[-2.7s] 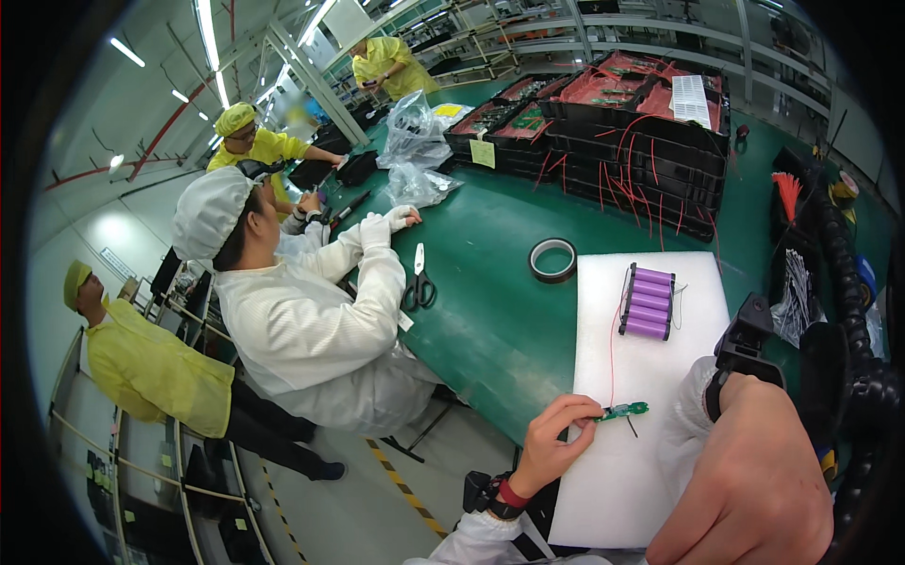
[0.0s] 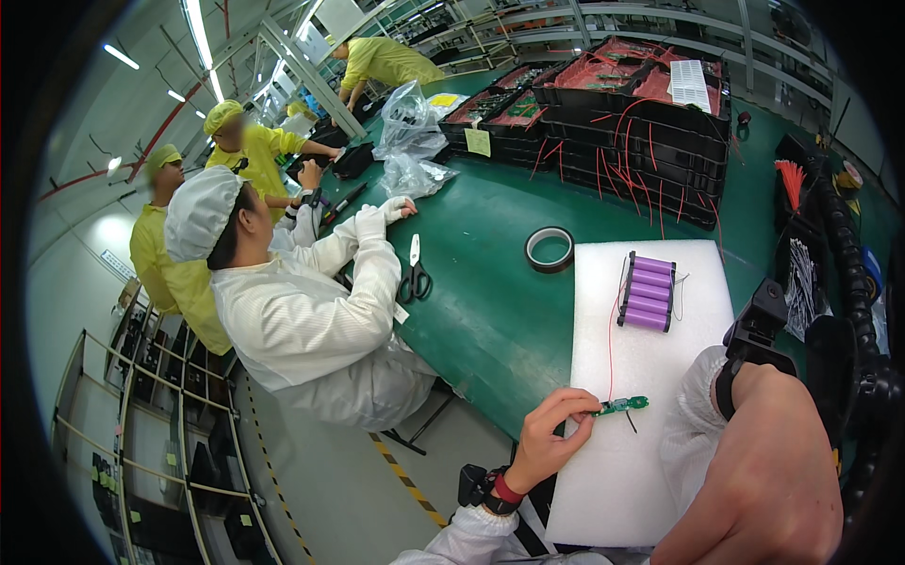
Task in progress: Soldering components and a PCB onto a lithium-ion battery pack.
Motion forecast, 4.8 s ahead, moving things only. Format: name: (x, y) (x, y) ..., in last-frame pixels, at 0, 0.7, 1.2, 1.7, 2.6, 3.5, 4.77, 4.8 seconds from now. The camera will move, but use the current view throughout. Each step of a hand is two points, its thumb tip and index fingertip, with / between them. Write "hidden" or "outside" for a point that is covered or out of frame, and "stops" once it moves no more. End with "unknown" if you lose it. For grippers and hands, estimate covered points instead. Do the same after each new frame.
small green circuit board with red wire: (618, 405) (618, 406) (618, 407) (618, 405) (619, 406) (497, 326) (475, 302) (474, 303)
left hand: (590, 416)/(596, 404) (591, 416)/(596, 404) (588, 419)/(598, 405) (587, 417)/(596, 405) (589, 416)/(596, 404) (477, 351)/(473, 341) (468, 323)/(460, 314) (468, 323)/(460, 314)

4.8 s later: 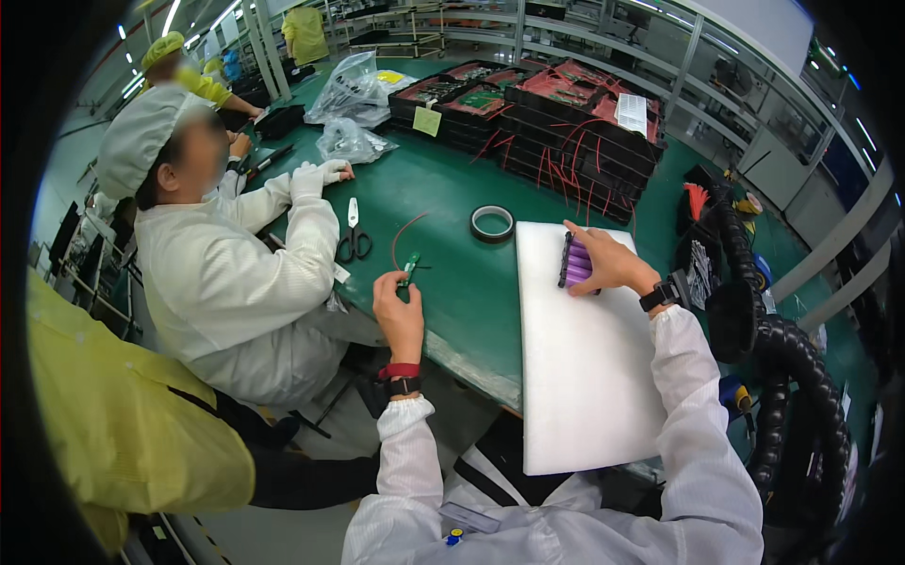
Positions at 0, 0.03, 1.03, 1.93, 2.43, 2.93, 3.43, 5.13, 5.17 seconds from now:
purple battery pack: (580, 264) (578, 264) (460, 249) (457, 266) (446, 269) (462, 269) stops
left hand: (409, 287)/(402, 278) (409, 287)/(402, 278) (393, 299)/(388, 286) (384, 299)/(380, 285) (400, 302)/(383, 286) (390, 327)/(383, 319) (483, 434)/(475, 432) (517, 457)/(511, 441) (517, 457)/(511, 441)
right hand: (573, 295)/(569, 221) (574, 295)/(569, 222) (449, 282)/(453, 209) (450, 291)/(444, 242) (446, 296)/(442, 240) (454, 251)/(457, 230) (485, 197)/(495, 213) (499, 220)/(504, 227) (499, 220)/(504, 227)

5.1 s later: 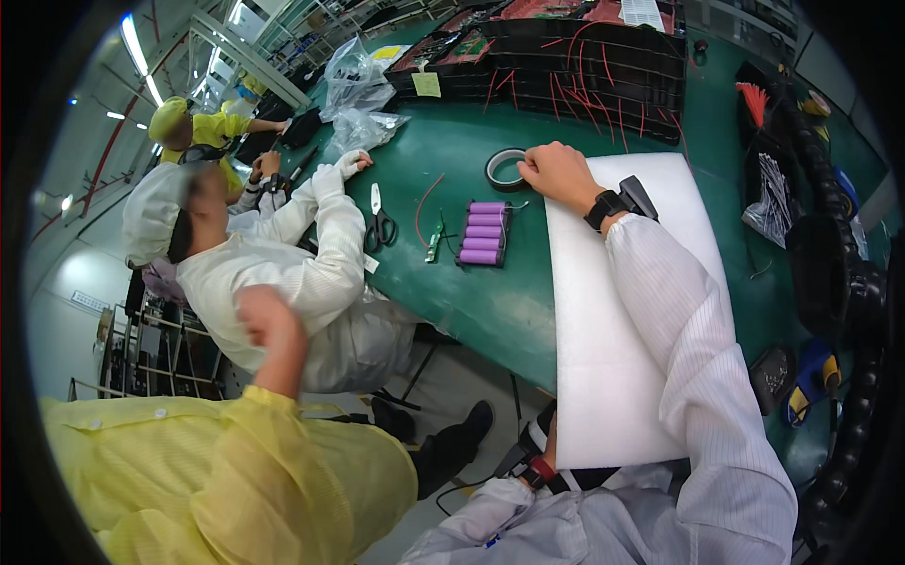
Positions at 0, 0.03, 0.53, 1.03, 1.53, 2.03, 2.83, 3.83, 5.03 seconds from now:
left hand: (585, 427)/(581, 408) (585, 427)/(581, 408) (585, 427)/(582, 407) (584, 433)/(580, 413) (585, 423)/(576, 398) (590, 423)/(584, 400) (580, 413)/(568, 407) (556, 416)/(550, 409) (558, 416)/(551, 410)
right hand: (523, 166)/(534, 172) (524, 166)/(534, 172) (522, 166)/(533, 172) (514, 170)/(527, 173) (520, 205)/(521, 202) (526, 209)/(528, 207) (525, 222)/(537, 217) (520, 189)/(517, 189) (521, 202)/(523, 195)

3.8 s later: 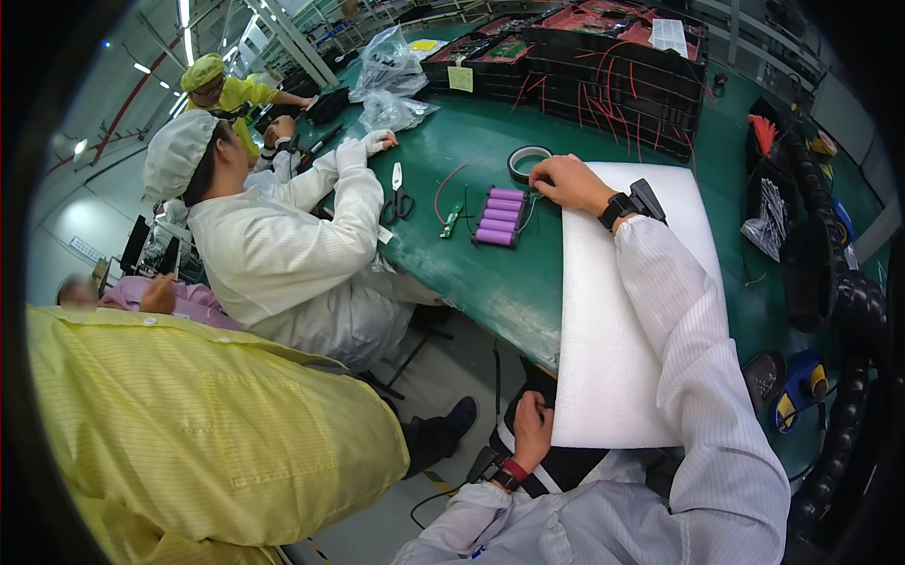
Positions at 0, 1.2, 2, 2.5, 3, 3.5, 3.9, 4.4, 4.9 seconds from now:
right hand: (538, 185)/(535, 185) (538, 197)/(540, 191) stops

